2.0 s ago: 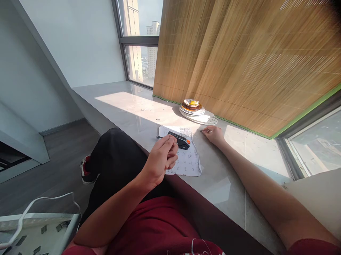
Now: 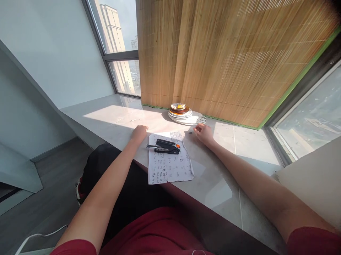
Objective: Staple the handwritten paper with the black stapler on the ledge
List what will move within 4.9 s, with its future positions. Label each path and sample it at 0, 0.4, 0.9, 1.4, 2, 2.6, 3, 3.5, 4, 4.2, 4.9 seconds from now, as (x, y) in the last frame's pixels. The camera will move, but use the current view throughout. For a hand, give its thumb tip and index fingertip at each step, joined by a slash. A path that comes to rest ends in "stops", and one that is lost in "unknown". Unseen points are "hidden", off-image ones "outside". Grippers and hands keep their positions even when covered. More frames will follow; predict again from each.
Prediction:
left hand: (146, 131)/(149, 130) (144, 131)/(144, 132) (154, 140)/(153, 139) (156, 146)/(154, 144) (156, 149)/(155, 145) (156, 147)/(154, 145) (153, 148)/(154, 146) (150, 149)/(148, 148) (156, 149)/(156, 147) (156, 148)/(153, 146) (154, 146)/(158, 145)
right hand: (194, 128)/(197, 132) (189, 133)/(189, 133) (164, 150)/(164, 144) (165, 150)/(165, 145) (166, 150)/(165, 146) (165, 150)/(167, 147) stops

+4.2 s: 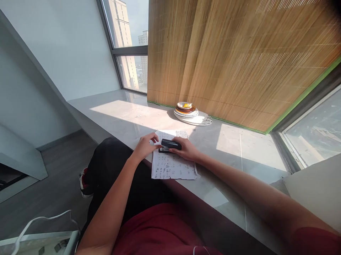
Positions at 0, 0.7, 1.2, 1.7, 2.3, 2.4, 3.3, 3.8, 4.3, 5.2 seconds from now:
black stapler: (170, 145) (174, 144) (197, 135) (187, 139) (179, 138) (179, 138) (177, 139) (176, 140) (186, 130) hidden
handwritten paper: (173, 157) (173, 157) (163, 155) (166, 156) stops
left hand: (161, 145)/(158, 143) (159, 142)/(163, 142) (153, 144)/(154, 145) (174, 159)/(176, 146) stops
right hand: (169, 149)/(172, 146) (171, 149)/(173, 145) (194, 137)/(193, 131) (185, 143)/(181, 133) (182, 138)/(175, 134) (181, 139)/(175, 134) (181, 139)/(173, 135) (182, 141)/(173, 138) (191, 129)/(188, 120) unknown

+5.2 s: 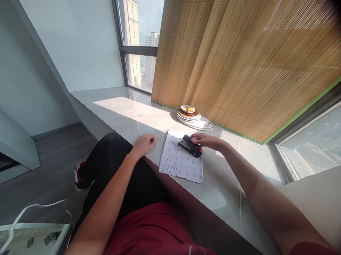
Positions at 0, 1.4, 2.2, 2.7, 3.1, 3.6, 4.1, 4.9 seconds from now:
black stapler: hidden (171, 145) (171, 145) (179, 142) stops
handwritten paper: (181, 157) (181, 157) (181, 157) (173, 158) stops
left hand: (154, 141)/(154, 143) (142, 131)/(143, 134) (165, 150)/(168, 142) (165, 146)/(168, 143) (162, 139)/(166, 139) (160, 136)/(165, 138) (158, 133)/(163, 135) (158, 132)/(163, 136)

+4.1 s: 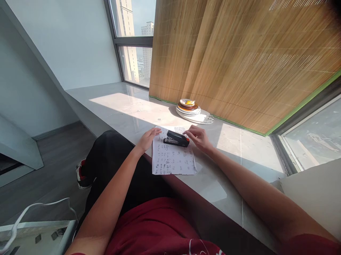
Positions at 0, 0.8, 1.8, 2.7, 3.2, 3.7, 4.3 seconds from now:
left hand: (156, 128)/(162, 130) (156, 128)/(162, 131) (152, 127)/(157, 126) (160, 129)/(158, 127) (176, 142)/(170, 139) (169, 131)/(165, 137) (150, 126)/(151, 129)
right hand: (186, 131)/(186, 137) (187, 136)/(198, 140) (179, 141)/(171, 137) (174, 139)/(176, 133) (170, 145)/(168, 140) (191, 127)/(190, 126) (194, 130)/(195, 126)

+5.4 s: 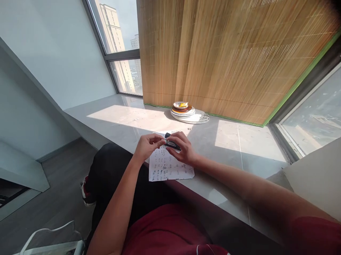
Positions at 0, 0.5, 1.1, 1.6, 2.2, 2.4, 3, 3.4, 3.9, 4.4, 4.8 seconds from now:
small strip of staples: (165, 141) (165, 140) (157, 162) (159, 157) (157, 165) (157, 169) (160, 161) (161, 159) (160, 159) (159, 161) (157, 169)
left hand: (167, 141)/(165, 140) (166, 135)/(167, 137) (163, 136)/(162, 148) (167, 141)/(162, 151) stops
right hand: (169, 144)/(168, 140) (171, 141)/(169, 143) (159, 164)/(158, 167) (160, 165)/(158, 168) (160, 164)/(158, 168) (160, 165)/(158, 169) (161, 164)/(159, 167) (160, 166)/(159, 170) (160, 164)/(160, 169) (160, 166)/(159, 170) (159, 167)/(159, 172)

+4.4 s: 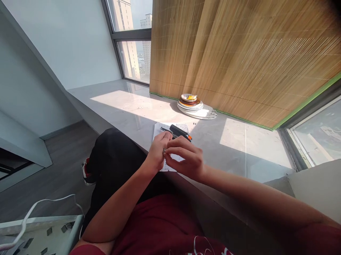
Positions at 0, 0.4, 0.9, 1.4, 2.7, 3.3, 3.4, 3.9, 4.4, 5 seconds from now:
small strip of staples: (164, 152) (161, 159) (160, 161) (163, 153) hidden hidden hidden hidden hidden hidden
left hand: (174, 135)/(167, 142) (175, 136)/(168, 142) (177, 137)/(169, 143) (177, 134)/(168, 144) (175, 127)/(176, 140) (160, 129)/(164, 127) (159, 130)/(164, 129) (163, 133)/(166, 133) stops
right hand: (165, 156)/(164, 161) (163, 157)/(163, 162) (163, 157)/(163, 162) (165, 156)/(164, 160) (175, 134)/(174, 137) (177, 136)/(176, 128) stops

